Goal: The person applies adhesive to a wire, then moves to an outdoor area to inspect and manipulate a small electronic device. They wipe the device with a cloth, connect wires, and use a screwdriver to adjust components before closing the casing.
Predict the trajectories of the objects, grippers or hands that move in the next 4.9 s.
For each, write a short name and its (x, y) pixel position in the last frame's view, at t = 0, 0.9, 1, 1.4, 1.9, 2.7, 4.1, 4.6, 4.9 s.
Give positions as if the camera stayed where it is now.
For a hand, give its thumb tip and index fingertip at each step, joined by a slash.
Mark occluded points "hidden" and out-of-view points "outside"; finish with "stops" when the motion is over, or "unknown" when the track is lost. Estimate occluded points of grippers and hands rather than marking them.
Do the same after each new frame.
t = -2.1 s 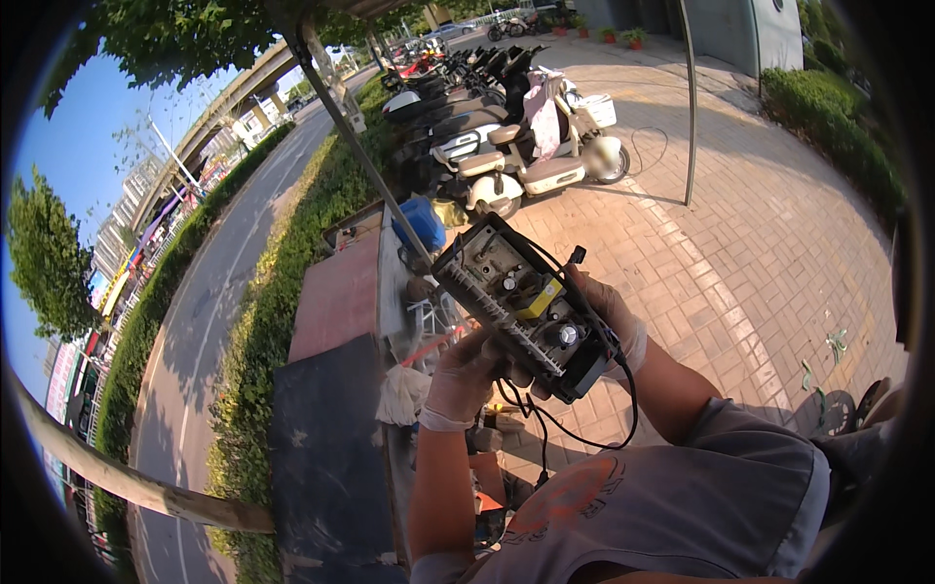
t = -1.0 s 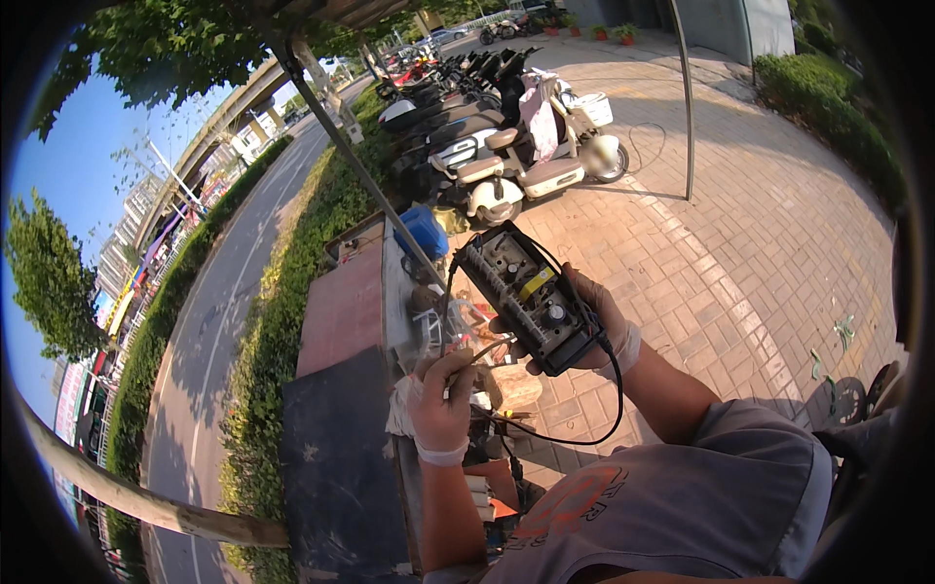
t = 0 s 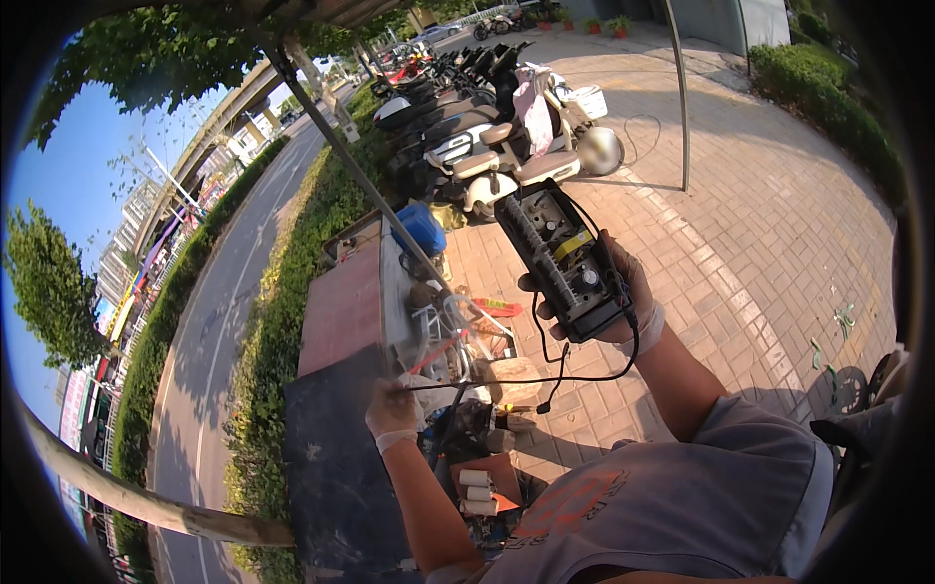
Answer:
open black battery charger with attached cables: (562, 260) (485, 292) (481, 296) (506, 294) (536, 306) (514, 317) (533, 304) (516, 298) (513, 316)
left hand: (373, 385)/(385, 378) (499, 380)/(518, 374) (503, 376)/(527, 368) (498, 381)/(504, 375) (449, 388)/(439, 361) (545, 353)/(545, 334) (406, 390)/(404, 371) (483, 370)/(511, 364) (462, 372)/(482, 353)
right hand: (608, 227)/(538, 244) (539, 242)/(454, 279) (533, 249)/(452, 287) (549, 257)/(481, 284) (583, 267)/(513, 292) (571, 267)/(508, 299) (580, 263)/(506, 292) (565, 259)/(503, 281) (563, 280)/(501, 310)

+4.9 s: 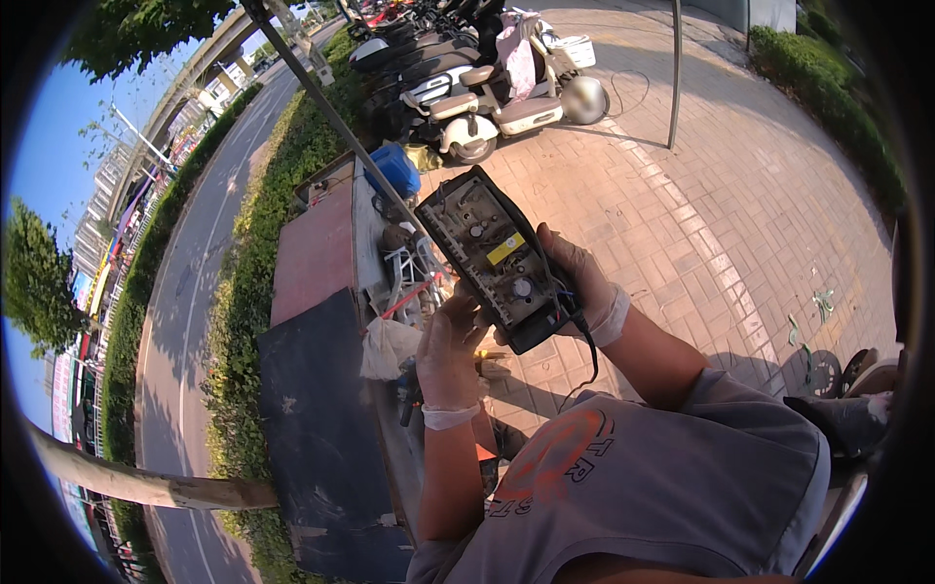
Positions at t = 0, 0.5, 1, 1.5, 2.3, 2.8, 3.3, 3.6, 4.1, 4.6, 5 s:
open black battery charger with attached cables: (494, 258) (493, 316) (490, 315) (488, 314) (500, 364) (505, 369) (512, 380) (509, 384) (502, 388) (504, 381) (492, 377)
left hand: (436, 320)/(458, 298) (467, 323)/(461, 287) (485, 316)/(465, 284) (455, 334)/(448, 290) (416, 297)/(431, 296) (419, 307)/(444, 298) (439, 324)/(458, 315) (437, 328)/(448, 317) (438, 340)/(453, 328) (446, 342)/(452, 325) (447, 336)/(444, 314)
right hand: (552, 220)/(481, 251) (536, 283)/(482, 304) (527, 286)/(485, 310) (540, 280)/(476, 309) (516, 328)/(496, 356) (521, 329)/(497, 361) (534, 335)/(500, 373) (531, 337)/(499, 372) (529, 346)/(499, 374) (523, 340)/(495, 370) (507, 343)/(486, 370)

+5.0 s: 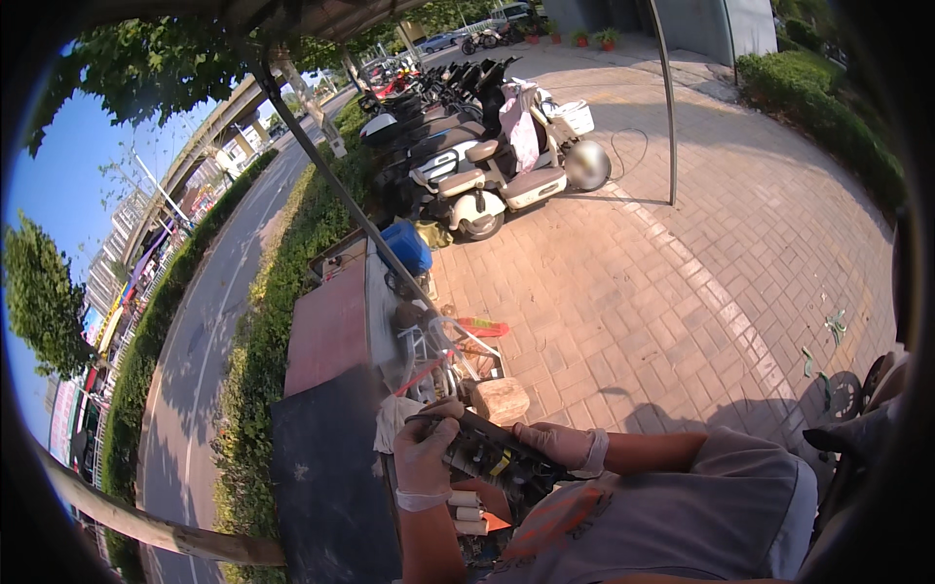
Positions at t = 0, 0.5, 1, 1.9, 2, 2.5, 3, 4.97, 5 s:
open black battery charger with attached cables: (497, 458) (496, 460) (505, 462) (471, 464) (459, 468) (426, 528) outside hidden hidden
left hand: (453, 424)/(451, 403) (453, 421)/(451, 410) (460, 425)/(464, 419) (396, 426)/(415, 415) (380, 437)/(401, 426) (352, 522)/(371, 506) outside unknown
right hand: (510, 427)/(493, 451) (512, 430)/(497, 454) (516, 428)/(504, 458) (515, 402)/(495, 443) (525, 410)/(511, 445) (492, 426)/(495, 450) (409, 510)/(415, 532) unknown

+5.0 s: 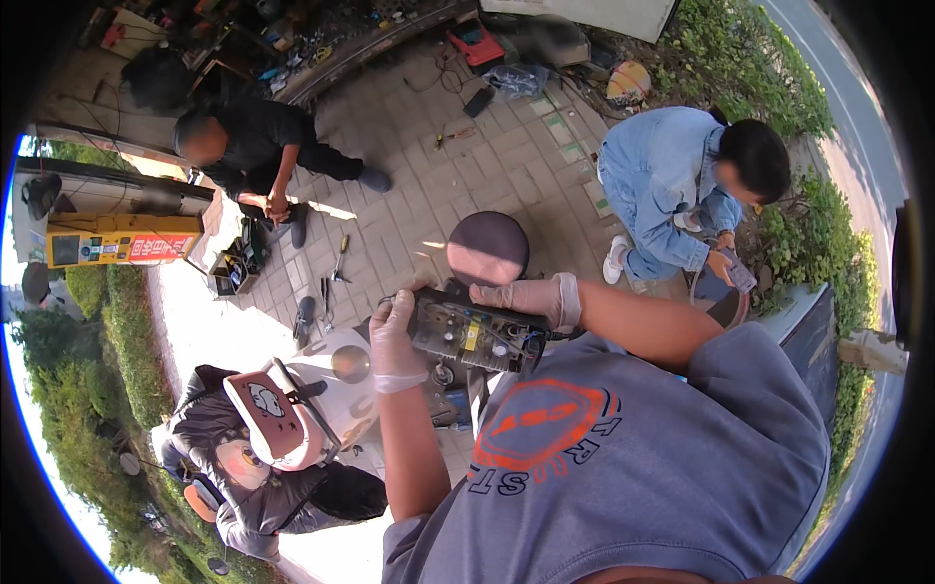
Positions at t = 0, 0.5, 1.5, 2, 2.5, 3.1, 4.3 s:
open black battery charger with attached cables: (475, 334) (345, 192) (375, 13) outside (389, 20) (450, 39) (489, 63)
left hand: (404, 292)/(419, 282) (307, 149)/(333, 150) outside/(361, 0) outside (421, 5)/(420, 11) (476, 35)/(475, 37) (510, 49)/(510, 48)
right hand: (472, 287)/(461, 318) (357, 155)/(349, 195) (385, 1)/(376, 22) outside (405, 25)/(393, 22) (447, 49)/(446, 47) (478, 113)/(490, 121)

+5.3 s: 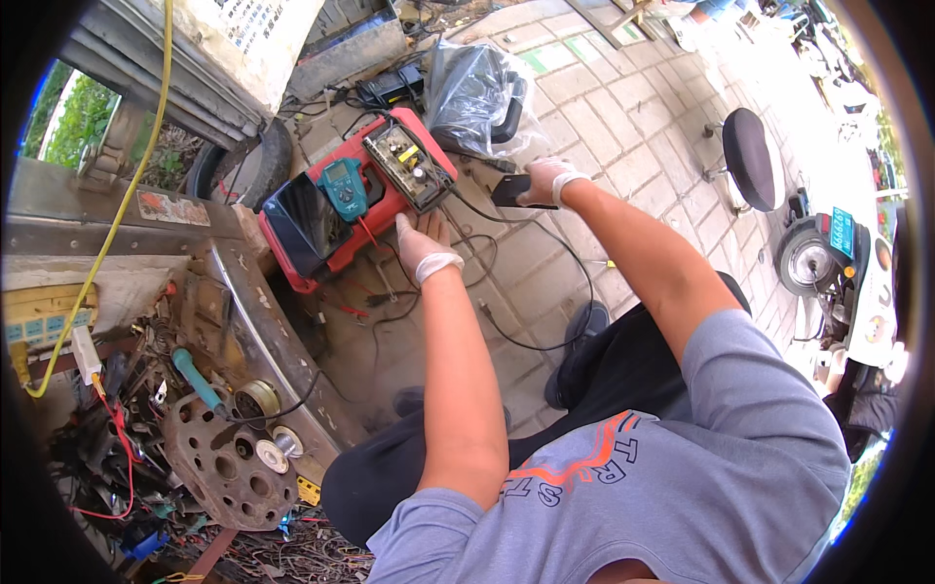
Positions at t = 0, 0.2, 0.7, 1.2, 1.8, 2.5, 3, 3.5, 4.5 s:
open black battery charger with attached cables: (406, 164) (409, 165) (409, 164) (406, 163) (406, 165) (417, 177) (415, 178) (415, 177) (514, 168)
black plastic charger cover: (520, 191) (592, 222) stops
left hand: (394, 215)/(413, 206) (397, 205)/(409, 195) (410, 205)/(399, 195) (411, 205)/(398, 196) (414, 205)/(397, 194) (411, 219)/(401, 205) (406, 224)/(398, 208) (408, 222)/(398, 206) (466, 157)/(480, 144)
right hand: (522, 201)/(532, 181) (463, 185)/(464, 193) (454, 192)/(464, 199) (450, 176)/(450, 178) (438, 172)/(443, 173) (393, 125)/(404, 129) (391, 122)/(396, 126) (394, 122)/(396, 124) (528, 46)/(505, 57)

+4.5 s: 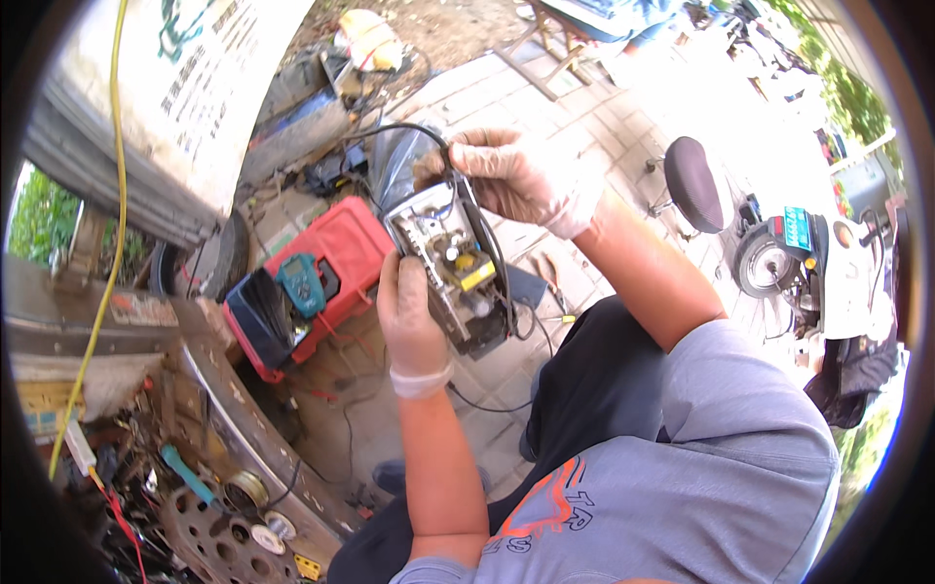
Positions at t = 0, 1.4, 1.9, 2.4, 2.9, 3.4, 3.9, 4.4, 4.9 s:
open black battery charger with attached cables: (453, 269) (525, 277) (519, 278) (521, 291) (492, 311) (486, 302) (499, 282) (423, 291) (450, 281)
black plastic charger cover: (526, 286) (526, 286) (526, 286) (526, 286) (526, 286) (526, 286) (526, 286) (510, 280) (530, 235)
left hand: (407, 261)/(420, 242) (476, 269)/(478, 233) (467, 265)/(470, 233) (415, 252)/(466, 210) (402, 246)/(437, 205) (426, 233)/(441, 209) (414, 227)/(436, 202) (332, 265)/(349, 234) (352, 259)/(364, 230)
right hand: (455, 148)/(435, 160) (556, 150)/(520, 150) (554, 146)/(523, 150) (518, 160)/(492, 172) (444, 235)/(421, 194) (428, 240)/(410, 166) (455, 191)/(435, 171) (524, 294)/(518, 260) (537, 266)/(541, 222)

